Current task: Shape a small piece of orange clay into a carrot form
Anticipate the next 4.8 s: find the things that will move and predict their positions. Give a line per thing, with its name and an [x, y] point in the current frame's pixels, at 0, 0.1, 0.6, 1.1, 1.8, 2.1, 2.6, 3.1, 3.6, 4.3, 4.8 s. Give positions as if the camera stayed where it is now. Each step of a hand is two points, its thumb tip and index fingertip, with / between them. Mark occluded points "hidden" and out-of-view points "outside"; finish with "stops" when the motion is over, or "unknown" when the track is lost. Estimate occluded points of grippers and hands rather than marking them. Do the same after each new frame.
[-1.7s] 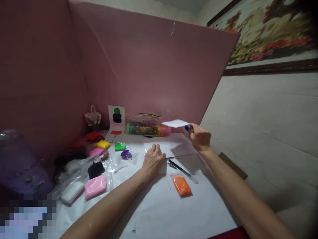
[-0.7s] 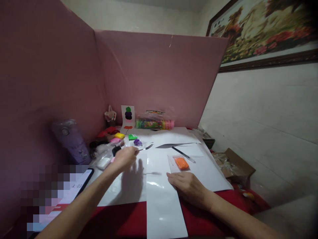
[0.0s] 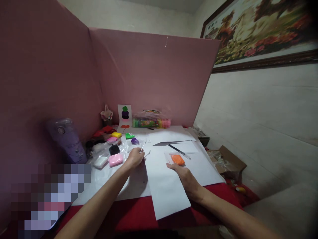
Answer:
white paper strip: [165, 182] [163, 182] [158, 182] stops
small metal fork: [143, 147] [145, 147] [146, 149] [148, 149] [149, 149] [149, 149] [149, 150] [155, 149] [175, 146] [180, 146] [177, 145]
left hand: [145, 154]/[146, 155] [146, 155]/[146, 154] [145, 161]/[144, 153] [145, 162]/[146, 155] [145, 161]/[146, 156] [145, 161]/[145, 154] [145, 159]/[147, 158] [148, 154]/[151, 156] [158, 160]/[159, 159] [154, 161]/[157, 161] [160, 165]/[159, 160]
right hand: [170, 176]/[166, 167] [169, 176]/[165, 170] [172, 161]/[167, 157] [162, 143]/[162, 141] [165, 140]/[163, 140] [166, 141]/[164, 140] [160, 160]/[161, 163] [163, 154]/[160, 154] [173, 142]/[170, 149] [182, 146]/[180, 147] [179, 145]/[177, 146]

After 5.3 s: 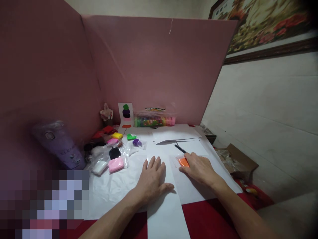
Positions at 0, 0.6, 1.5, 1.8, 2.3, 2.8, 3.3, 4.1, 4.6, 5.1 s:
orange clay in clear bag: [183, 162] [177, 153] [165, 144] [166, 143] [164, 140] [161, 151] [162, 164] [158, 171] [163, 155] [158, 157]
left hand: [173, 186]/[166, 167] [169, 172]/[166, 163] [168, 170]/[165, 161] [168, 171]/[165, 160] [168, 172]/[164, 164] [159, 152]/[160, 148] [161, 157]/[165, 158] [161, 161]/[161, 164] [166, 162]/[163, 170] [160, 167]/[158, 171]
right hand: [181, 167]/[186, 162] [174, 155]/[175, 148] [161, 142]/[164, 146] [164, 141]/[168, 147] [162, 138]/[164, 143] [160, 156]/[161, 151] [169, 157]/[167, 151] [162, 165]/[163, 169] [167, 164]/[164, 169] [166, 165]/[164, 171]

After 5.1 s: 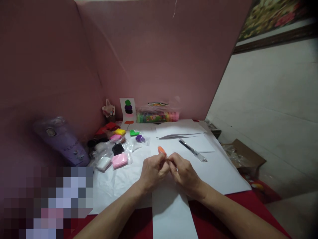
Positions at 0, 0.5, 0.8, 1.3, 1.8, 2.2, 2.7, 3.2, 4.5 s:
left hand: [164, 163]/[162, 168] [169, 158]/[167, 165] [166, 160]/[164, 164] [165, 162]/[164, 167] [166, 161]/[163, 168] [165, 159]/[165, 165] [162, 158]/[161, 165] [162, 150]/[160, 151] [163, 150]/[161, 151]
right hand: [170, 161]/[169, 167] [173, 160]/[169, 165] [172, 159]/[169, 164] [171, 161]/[169, 165] [172, 161]/[171, 166] [175, 155]/[175, 160] [171, 160]/[163, 155] [175, 158]/[165, 151] [167, 161]/[163, 155]

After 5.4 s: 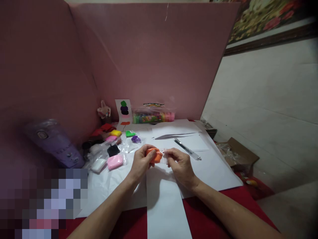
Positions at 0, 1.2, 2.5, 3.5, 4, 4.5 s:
left hand: [157, 149]/[157, 151] [159, 152]/[158, 154] [162, 157]/[157, 156] [159, 154]/[154, 156] [159, 156]/[154, 158] [157, 153]/[153, 156]
right hand: [169, 156]/[163, 156] [162, 160]/[163, 163] [162, 161]/[161, 163] [162, 162]/[158, 159] [162, 163]/[159, 165] [160, 162]/[159, 161]

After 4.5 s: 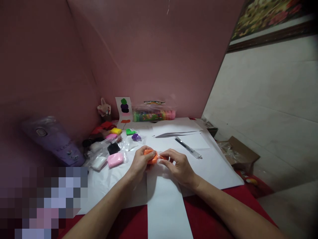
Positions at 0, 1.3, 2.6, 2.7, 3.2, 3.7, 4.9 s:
orange clay in clear bag: [152, 156] [148, 152] [148, 152] [148, 151] [155, 158] [160, 158] [162, 158]
small orange clay piece: hidden [167, 152] [168, 150] [168, 150] [173, 156] [175, 158] hidden
left hand: [158, 151]/[153, 154] [154, 145]/[149, 148] [157, 148]/[153, 147] [157, 148]/[153, 147] [162, 152]/[158, 152] [164, 162]/[165, 156] [164, 156]/[164, 159]
right hand: [161, 160]/[159, 159] [167, 150]/[162, 151] unknown

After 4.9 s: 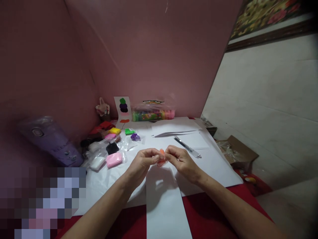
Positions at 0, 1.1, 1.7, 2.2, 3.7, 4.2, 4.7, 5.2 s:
left hand: [163, 156]/[163, 159] [162, 151]/[163, 156] [161, 150]/[160, 158] [162, 151]/[162, 154] [162, 150]/[163, 158] [159, 150]/[156, 152] [152, 151]/[151, 153] [160, 152]/[159, 150]
right hand: [165, 153]/[170, 162] [166, 154]/[162, 151] [171, 147]/[168, 147] [163, 152]/[163, 155] [172, 149]/[170, 148] [164, 156]/[163, 156] [167, 158]/[165, 161] [170, 149]/[170, 152]

